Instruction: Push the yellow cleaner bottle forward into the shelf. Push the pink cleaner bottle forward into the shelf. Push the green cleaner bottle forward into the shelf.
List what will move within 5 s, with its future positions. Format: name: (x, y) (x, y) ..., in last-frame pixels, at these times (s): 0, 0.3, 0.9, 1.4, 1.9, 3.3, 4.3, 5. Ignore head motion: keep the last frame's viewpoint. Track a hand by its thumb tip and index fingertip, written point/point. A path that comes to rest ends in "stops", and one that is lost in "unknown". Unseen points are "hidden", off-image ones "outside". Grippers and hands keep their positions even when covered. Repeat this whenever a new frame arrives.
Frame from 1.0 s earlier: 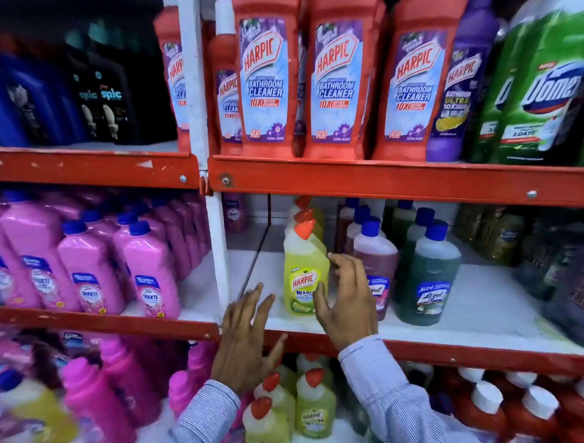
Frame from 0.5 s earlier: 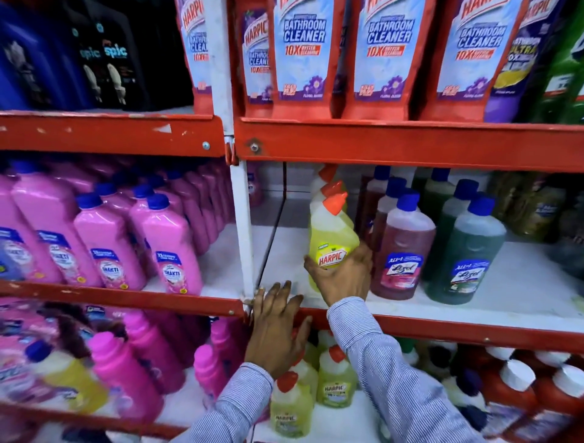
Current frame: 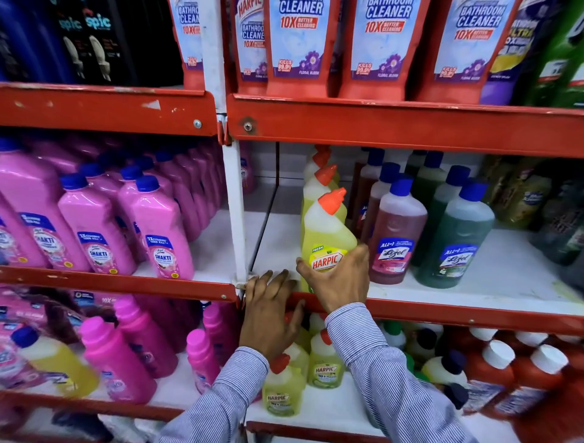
pink Lizol bottle with blue cap: (396, 233) (396, 233) (396, 233) (400, 244) stops
green Lizol bottle with blue cap: (456, 237) (456, 237) (456, 237) (456, 237) (457, 234) (476, 254) stops
left hand: (300, 305)/(293, 284) (302, 303)/(291, 285) (308, 299)/(292, 282) (308, 299)/(292, 286) (308, 299)/(293, 286) (318, 287)/(308, 263) (329, 292)/(315, 283) (387, 289)/(375, 274)
right hand: (298, 260)/(347, 251) (316, 258)/(364, 241) (366, 256)/(415, 247) (369, 273)/(419, 257) (419, 259)/(469, 250) (342, 290)/(347, 256) (411, 295)/(421, 284) (404, 304)/(411, 268)

